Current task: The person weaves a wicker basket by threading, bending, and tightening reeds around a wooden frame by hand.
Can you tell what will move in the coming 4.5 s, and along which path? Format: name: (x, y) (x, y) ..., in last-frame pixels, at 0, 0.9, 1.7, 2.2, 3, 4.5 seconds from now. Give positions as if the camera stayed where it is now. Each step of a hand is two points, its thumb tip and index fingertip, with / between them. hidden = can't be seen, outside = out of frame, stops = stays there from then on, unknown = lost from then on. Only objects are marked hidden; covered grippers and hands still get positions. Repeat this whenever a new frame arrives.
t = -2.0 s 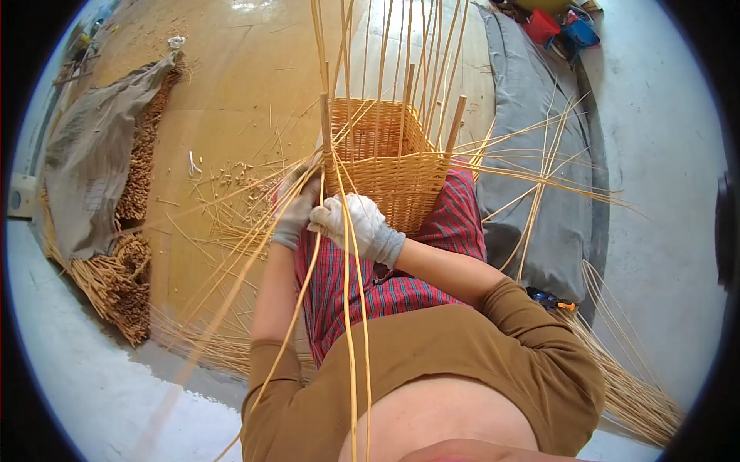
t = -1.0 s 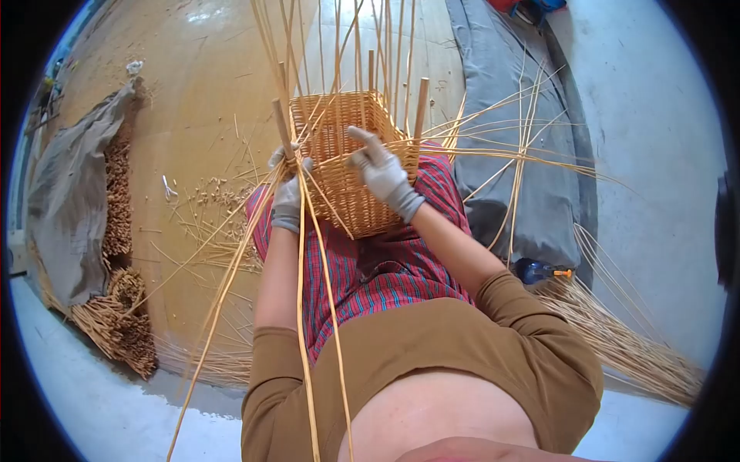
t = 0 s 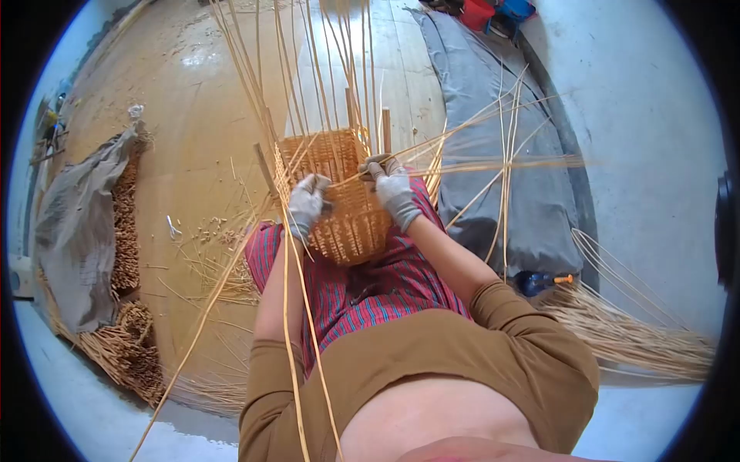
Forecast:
left hand: (322, 174)/(328, 185) (364, 193)/(372, 166) (384, 123)/(379, 105) (279, 217)/(274, 218) (299, 228)/(297, 219) (351, 208)/(349, 179)
right hand: (364, 161)/(361, 159) (435, 137)/(432, 128) (376, 163)/(390, 158) (355, 190)/(357, 177) (350, 190)/(347, 188) (407, 371)/(441, 338)

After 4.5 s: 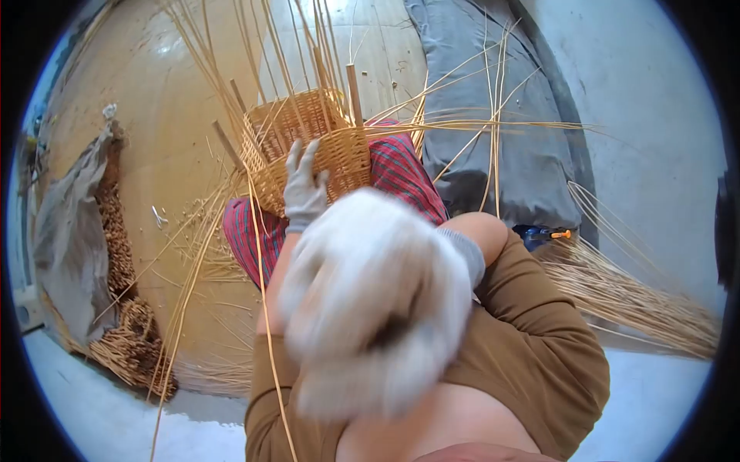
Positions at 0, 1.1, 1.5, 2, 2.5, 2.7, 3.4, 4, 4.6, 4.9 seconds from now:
unfinished wicker basket: (308, 150) (295, 162) (291, 159) (306, 160) (302, 157) (307, 156) (303, 154) (301, 160) (304, 157) (298, 159)
left hand: (323, 172)/(315, 142) (249, 202)/(243, 196) (248, 188)/(244, 162) (263, 169)/(252, 164) (288, 152)/(287, 151) (295, 142)/(296, 157) (334, 161)/(341, 123) (361, 150)/(357, 120) (363, 77)/(355, 74) (283, 203)/(271, 186)
right hand: (320, 387)/(378, 339) (245, 248)/(226, 227) (265, 241)/(264, 238) (230, 115)/(220, 86) (341, 150)/(343, 146) (288, 103)/(272, 81) (353, 76)/(348, 60) (347, 154)/(338, 131) (348, 113)/(362, 109) (306, 126)/(310, 106)

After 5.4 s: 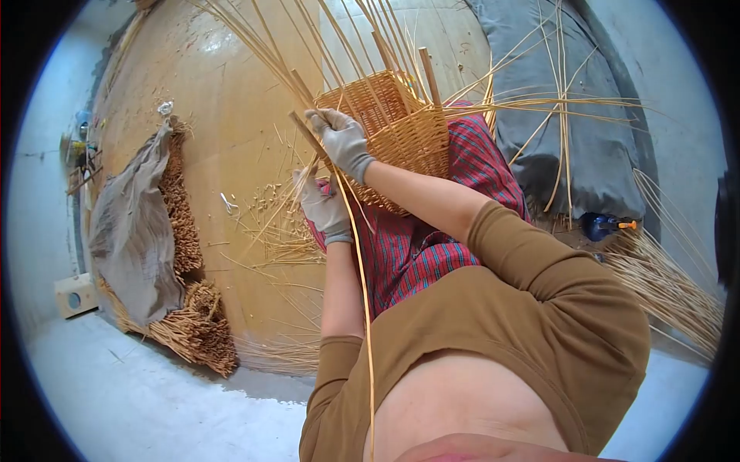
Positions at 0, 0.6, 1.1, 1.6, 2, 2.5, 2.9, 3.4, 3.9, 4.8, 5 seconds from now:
left hand: (331, 178)/(310, 171) (344, 172)/(327, 166) (353, 145)/(329, 126) (406, 151)/(393, 113) (380, 152)/(364, 143) (324, 175)/(312, 162) (336, 159)/(328, 147) (390, 156)/(373, 127) (413, 137)/(424, 101) (370, 174)/(355, 151) (375, 172)/(352, 134)
right hand: (311, 113)/(315, 106) (370, 123)/(362, 127) (380, 107)/(379, 87) (396, 83)/(389, 66) (429, 151)/(421, 145) (343, 227)/(329, 219) (321, 112)/(302, 87) (377, 88)/(358, 64) (437, 67)/(439, 38) (391, 123)/(381, 125) (337, 95)/(326, 76)

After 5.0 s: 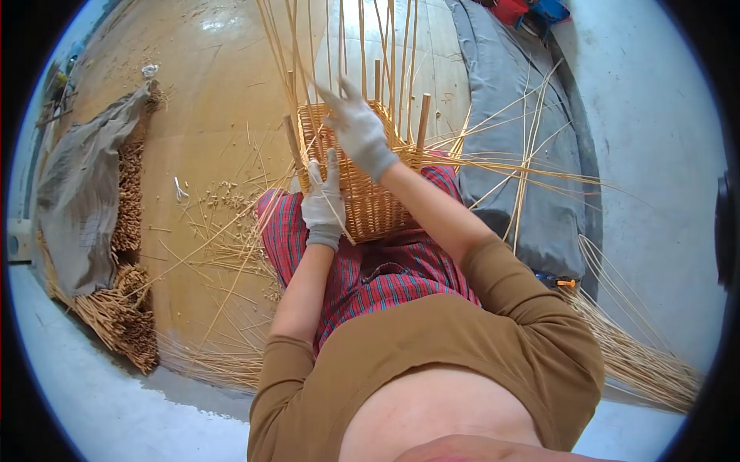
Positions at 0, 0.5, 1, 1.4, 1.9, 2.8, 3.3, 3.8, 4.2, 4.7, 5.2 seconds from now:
left hand: (342, 195)/(332, 152) (374, 178)/(379, 141) (313, 198)/(300, 187) (318, 178)/(304, 157) (311, 167)/(300, 162) (357, 178)/(355, 147) (391, 170)/(391, 157) (310, 185)/(295, 166) (308, 184)/(298, 171) (341, 188)/(332, 154) (378, 182)/(380, 144)
right hand: (334, 111)/(331, 88) (385, 94)/(387, 67) (316, 219)/(301, 202) (359, 171)/(354, 170) (363, 142)/(368, 120) (360, 132)/(365, 106) (394, 83)/(399, 54) (292, 115)/(308, 107) (326, 138)/(313, 126) (366, 127)/(357, 124) (395, 125)/(391, 110)

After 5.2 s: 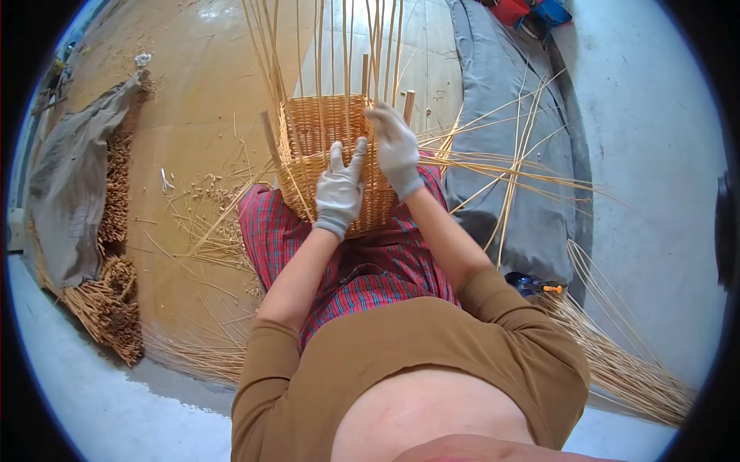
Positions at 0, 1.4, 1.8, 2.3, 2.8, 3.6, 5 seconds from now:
unfinished wicker basket: (336, 165) (337, 165) (334, 163) (337, 164) (338, 159) (317, 171) (325, 161)
left hand: (358, 180)/(360, 141) (288, 160)/(277, 148) (299, 174)/(278, 167) (330, 167)/(339, 135) (291, 175)/(297, 153) (285, 164)/(269, 151) (298, 168)/(278, 143)
right hand: (377, 121)/(372, 106) (308, 124)/(306, 104) (376, 158)/(372, 152) (393, 168)/(394, 143) (319, 172)/(305, 139) (304, 182)/(294, 175) (327, 196)/(327, 197)

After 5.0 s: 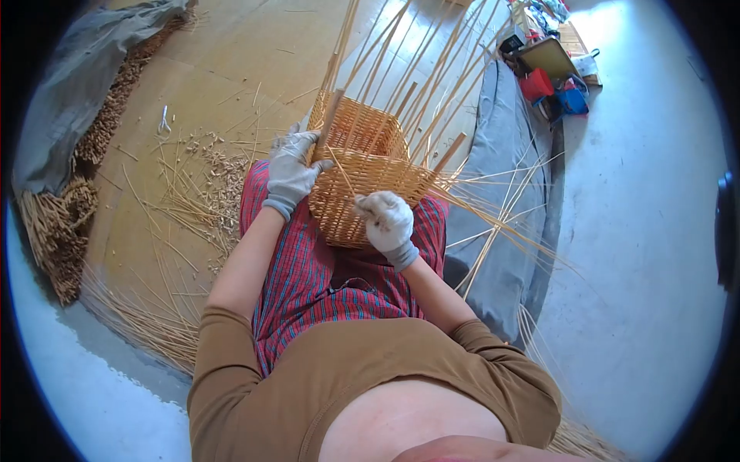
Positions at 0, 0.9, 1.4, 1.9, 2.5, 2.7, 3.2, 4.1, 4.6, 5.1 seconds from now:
unfinished wicker basket: (365, 170) (369, 173) (375, 171) (374, 172) (369, 169) (372, 170) (372, 174) (287, 144) (346, 174) (358, 186)
left hand: (330, 165)/(321, 132) (348, 185)/(354, 149) (353, 186)/(358, 154) (308, 162)/(302, 155) (329, 150)/(321, 123) (328, 146)/(328, 131) (322, 150)/(305, 136) (286, 183)/(258, 149) (314, 183)/(299, 146) (337, 234)/(335, 210)
right hand: (360, 204)/(362, 205) (390, 163)/(394, 164) (371, 159)/(373, 148) (296, 203)/(288, 189) (381, 162)/(375, 160) (377, 113)/(378, 98) (423, 214)/(425, 204) (337, 140)/(345, 115) (367, 156)/(372, 124) (361, 180)/(368, 139)

